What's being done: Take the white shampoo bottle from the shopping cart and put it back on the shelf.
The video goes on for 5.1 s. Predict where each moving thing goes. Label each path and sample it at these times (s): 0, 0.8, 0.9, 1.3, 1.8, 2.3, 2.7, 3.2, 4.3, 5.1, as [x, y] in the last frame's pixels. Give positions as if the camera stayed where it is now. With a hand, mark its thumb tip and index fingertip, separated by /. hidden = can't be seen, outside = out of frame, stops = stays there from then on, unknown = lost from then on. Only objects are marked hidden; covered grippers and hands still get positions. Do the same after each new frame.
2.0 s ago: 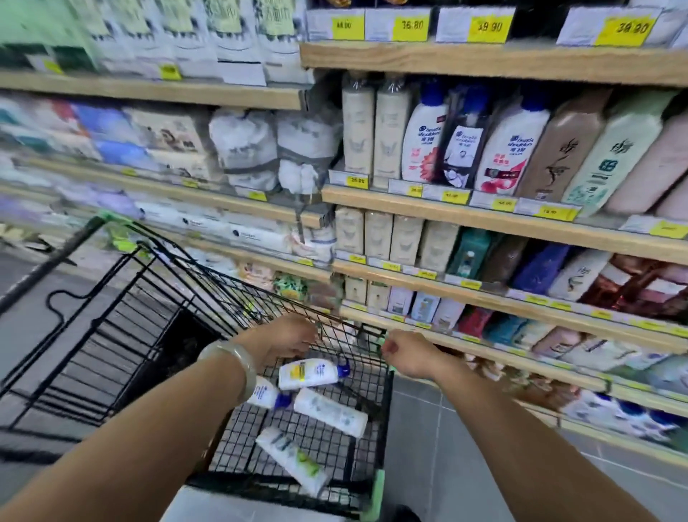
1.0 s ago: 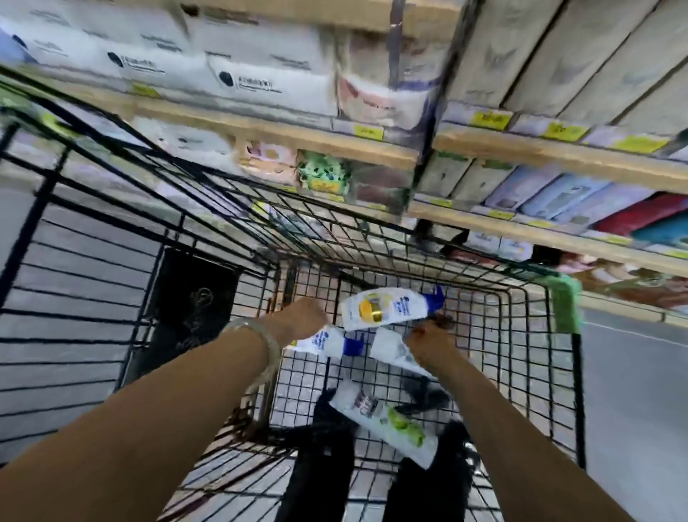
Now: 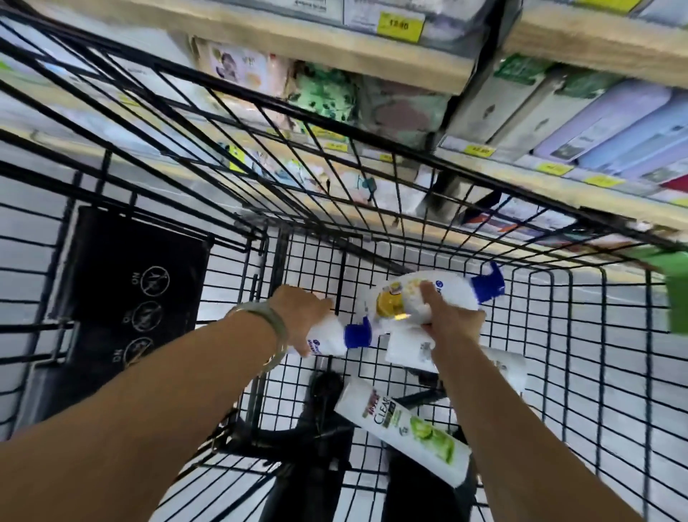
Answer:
left hand: [310, 354]/[320, 313] outside unknown

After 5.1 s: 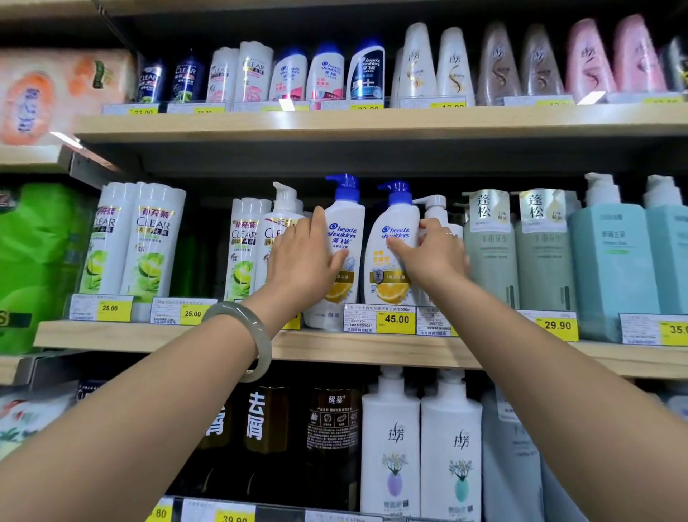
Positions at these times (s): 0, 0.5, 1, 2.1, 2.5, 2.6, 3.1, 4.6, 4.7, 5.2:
left hand: [347, 243]/[317, 199] [335, 278]/[327, 225] [298, 287]/[332, 238] outside unknown
right hand: [390, 233]/[419, 223] [388, 267]/[422, 249] [389, 273]/[417, 257] outside unknown

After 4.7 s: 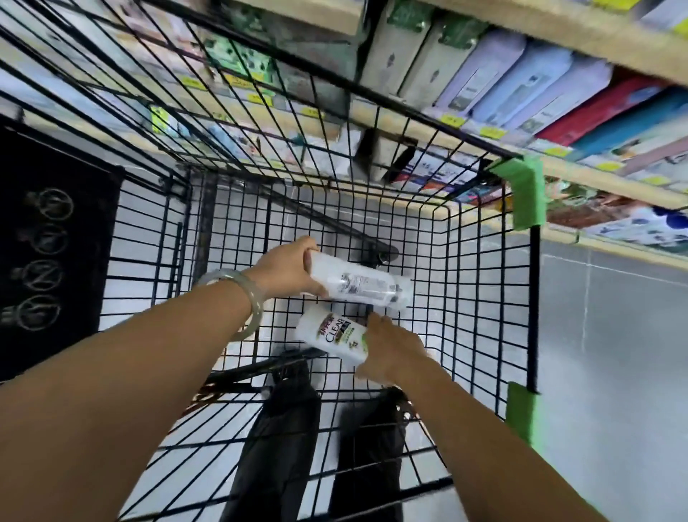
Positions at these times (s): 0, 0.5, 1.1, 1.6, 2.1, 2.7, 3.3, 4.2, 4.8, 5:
white Clear shampoo bottle with lime label: [359, 282] [351, 208] hidden hidden hidden hidden hidden hidden hidden hidden
white Clear shampoo bottle with lime label: [349, 339] [452, 334] hidden hidden hidden hidden hidden hidden hidden hidden
left hand: [328, 290]/[319, 253] [399, 175]/[356, 106] unknown
right hand: [359, 372]/[370, 325] [461, 390]/[471, 304] unknown

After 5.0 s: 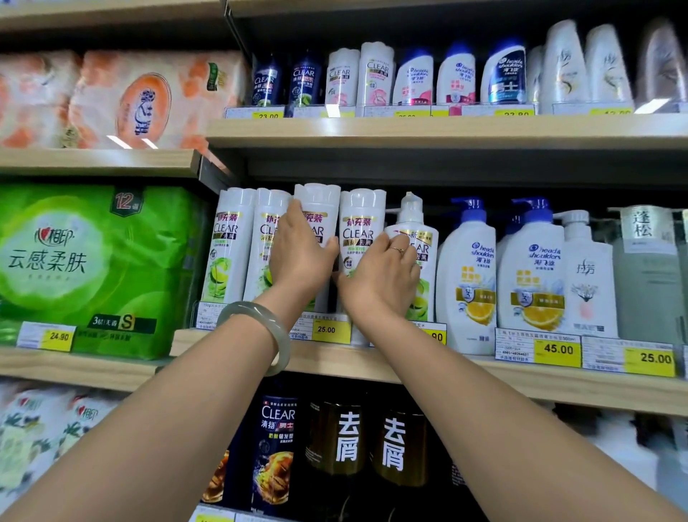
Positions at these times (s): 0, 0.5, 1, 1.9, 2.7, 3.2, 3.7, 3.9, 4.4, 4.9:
white Clear shampoo bottle with lime label: [316, 250] [316, 255] [314, 254] [314, 266] [314, 266] hidden hidden hidden hidden hidden
white Clear shampoo bottle with lime label: [359, 252] [361, 255] [360, 254] [363, 266] [363, 266] hidden hidden hidden hidden hidden
left hand: [333, 233]/[294, 198] [327, 260]/[298, 217] [317, 291]/[306, 246] [383, 301]/[363, 269] outside outside outside outside outside outside
right hand: [341, 264]/[385, 235] [344, 280]/[386, 236] [345, 286]/[369, 234] [405, 357]/[397, 314] outside outside outside outside outside outside

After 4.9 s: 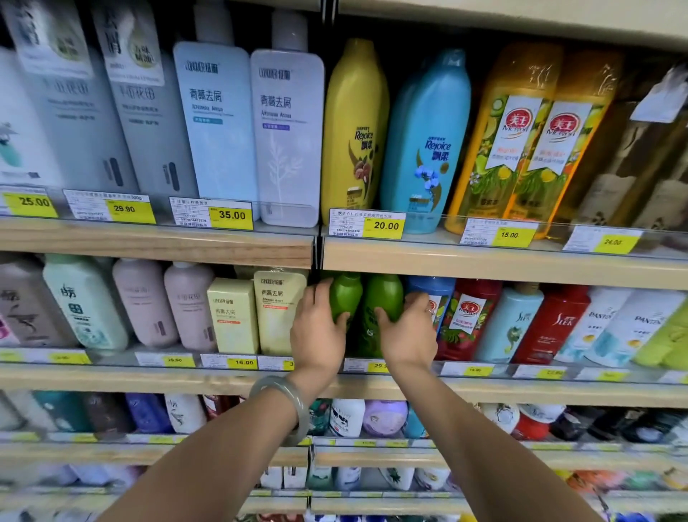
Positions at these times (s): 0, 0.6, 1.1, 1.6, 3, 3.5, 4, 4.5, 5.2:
green Rejoice shampoo bottle: [344, 307] [342, 310] [331, 310] stops
left hand: [343, 312]/[329, 280] [324, 314]/[323, 269] [338, 358]/[320, 309] [345, 347]/[311, 314] [406, 368]/[395, 342] [441, 347]/[436, 326] [450, 361]/[451, 340] [482, 350]/[480, 337] [524, 349]/[520, 340]
right hand: [380, 306]/[408, 301] [382, 306]/[405, 291] [374, 335]/[387, 329] [380, 342]/[394, 330] [441, 350]/[445, 341] [470, 356]/[479, 337] [471, 351]/[482, 336] [529, 365]/[537, 355] [538, 361]/[529, 350]

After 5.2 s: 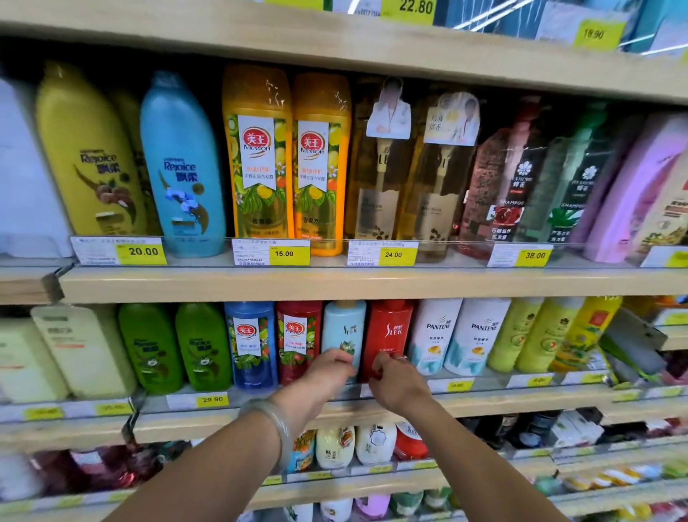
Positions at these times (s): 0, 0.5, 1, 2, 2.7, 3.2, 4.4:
yellow Rejoice shampoo bottle: [91, 156] [91, 156] [91, 156] [111, 154] [97, 158] [98, 155] [115, 153]
left hand: [353, 368]/[355, 358] [344, 367]/[353, 359] [174, 287]/[190, 292] [127, 177]/[41, 79] [104, 170]/[42, 79] [96, 168]/[35, 76] [130, 223]/[118, 146]
right hand: [375, 378]/[374, 366] [362, 374]/[364, 375] [186, 307]/[205, 316] [143, 210]/[208, 148] [156, 206]/[203, 143] [105, 182]/[147, 136] [178, 223]/[173, 180]

